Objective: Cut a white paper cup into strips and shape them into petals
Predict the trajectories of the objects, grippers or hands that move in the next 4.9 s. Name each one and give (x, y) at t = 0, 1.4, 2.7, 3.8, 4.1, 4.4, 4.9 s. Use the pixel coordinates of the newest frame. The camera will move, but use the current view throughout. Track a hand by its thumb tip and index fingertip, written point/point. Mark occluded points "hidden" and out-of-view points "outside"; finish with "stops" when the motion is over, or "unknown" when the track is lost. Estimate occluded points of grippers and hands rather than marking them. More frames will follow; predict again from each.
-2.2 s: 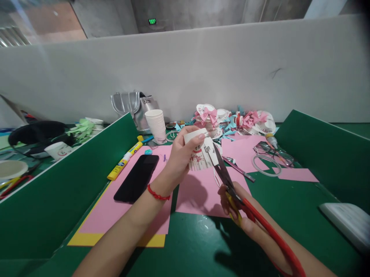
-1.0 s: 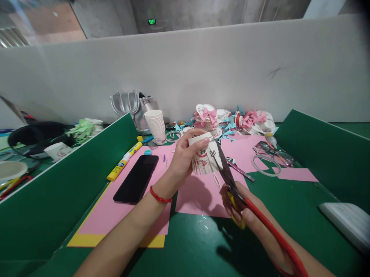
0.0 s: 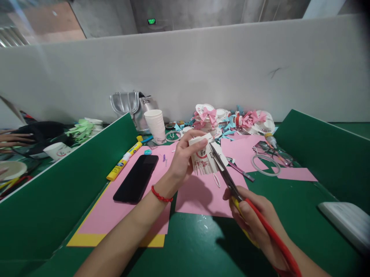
white printed paper cup with fringed strips: (205, 155) (201, 150) (203, 154) (204, 155) (204, 155) (201, 153) (199, 149)
left hand: (209, 140)/(204, 138) (204, 134)/(198, 131) (207, 140)/(201, 135) (206, 138)/(203, 137) (206, 137)/(204, 137) (204, 134)/(201, 136) (194, 126)/(195, 132)
right hand: (235, 199)/(224, 207) (235, 209)/(220, 200) (235, 206)/(224, 205) (234, 198)/(226, 210) (233, 198)/(226, 211) (232, 203)/(224, 205) (243, 212)/(220, 197)

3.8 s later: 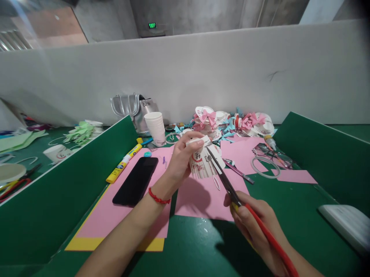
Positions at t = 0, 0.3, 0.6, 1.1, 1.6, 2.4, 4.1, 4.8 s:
left hand: (206, 141)/(202, 140) (205, 140)/(203, 140) (203, 137)/(201, 139) (194, 129)/(194, 135) (201, 132)/(200, 139) (206, 138)/(204, 143) (210, 145)/(202, 138) (211, 145)/(201, 140)
right hand: (233, 202)/(226, 213) (232, 201)/(226, 214) (231, 207)/(223, 209) (242, 216)/(220, 200) (236, 214)/(219, 201) (238, 200)/(227, 207) unknown

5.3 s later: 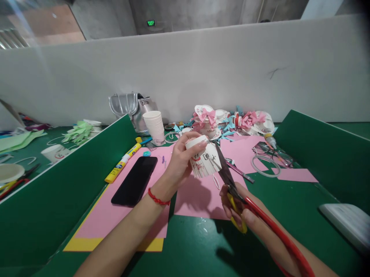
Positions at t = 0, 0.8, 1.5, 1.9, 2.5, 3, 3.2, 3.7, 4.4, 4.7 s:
white printed paper cup with fringed strips: (202, 157) (202, 157) (202, 157) (202, 158) (203, 158) (203, 157) (203, 158) (203, 157) (197, 149) (200, 154)
left hand: (210, 143)/(200, 138) (209, 144)/(199, 140) (208, 145)/(198, 140) (209, 144)/(198, 140) (208, 143)/(199, 140) (208, 144)/(199, 140) (209, 144)/(200, 140) (205, 137)/(201, 139) (193, 126)/(192, 131) (203, 134)/(202, 138)
right hand: (235, 209)/(220, 200) (238, 202)/(223, 198) (237, 199)/(225, 204) (235, 201)/(224, 207) (230, 198)/(230, 215) (227, 199)/(236, 218) (228, 198)/(236, 218) (227, 198)/(234, 216) (237, 213)/(218, 202) (242, 211)/(222, 202)

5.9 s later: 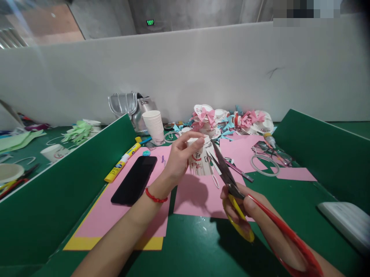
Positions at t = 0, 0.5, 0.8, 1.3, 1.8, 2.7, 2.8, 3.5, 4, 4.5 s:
scissors with red and yellow handles: (239, 195) (240, 196) (240, 197) (233, 200) (234, 198) (237, 197) (237, 198) (238, 198) (238, 198) (234, 197)
left hand: (207, 139)/(204, 141) (209, 139)/(204, 140) (210, 139)/(206, 142) (201, 134)/(193, 131) (205, 140)/(199, 137) (205, 141)/(199, 140) (206, 141)/(199, 141) (206, 142)/(200, 140) (206, 142)/(200, 140) (207, 139)/(199, 136)
right hand: (239, 194)/(230, 209) (232, 197)/(227, 208) (231, 195)/(231, 214) (235, 219)/(217, 199) (234, 212)/(218, 199) (233, 200)/(222, 206) (233, 200)/(222, 207) (230, 199)/(229, 215) (225, 200)/(232, 216) (234, 209)/(219, 202)

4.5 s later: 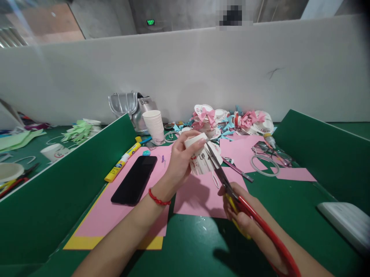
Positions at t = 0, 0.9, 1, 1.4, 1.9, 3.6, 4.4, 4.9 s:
right hand: (234, 209)/(219, 202) (235, 212)/(218, 199) (240, 210)/(219, 201) (238, 204)/(222, 202) (233, 197)/(224, 206) (234, 219)/(220, 204) (237, 214)/(219, 202) (237, 206)/(224, 207)

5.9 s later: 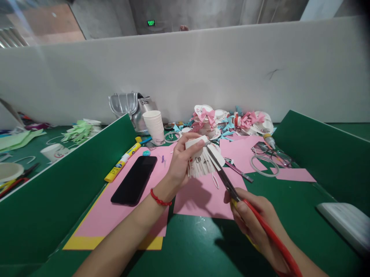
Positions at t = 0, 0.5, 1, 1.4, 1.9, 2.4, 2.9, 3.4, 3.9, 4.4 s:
white printed paper cup with fringed strips: (202, 157) (202, 157) (196, 150) (203, 155) (203, 155) (203, 156) (203, 157) (204, 157) (205, 156) (199, 153)
left hand: (207, 140)/(198, 139) (206, 140)/(198, 140) (199, 134)/(190, 133) (207, 139)/(199, 137) (207, 139)/(199, 138) (207, 141)/(199, 139) (206, 141)/(199, 140) (207, 140)/(199, 140) (214, 146)/(202, 140) (203, 135)/(194, 134)
right hand: (232, 197)/(227, 214) (228, 198)/(228, 216) (230, 215)/(219, 200) (236, 212)/(218, 200) (236, 210)/(218, 201) (235, 206)/(222, 206) (231, 199)/(222, 208) (229, 196)/(227, 213) (223, 199)/(224, 208) (229, 210)/(216, 194)

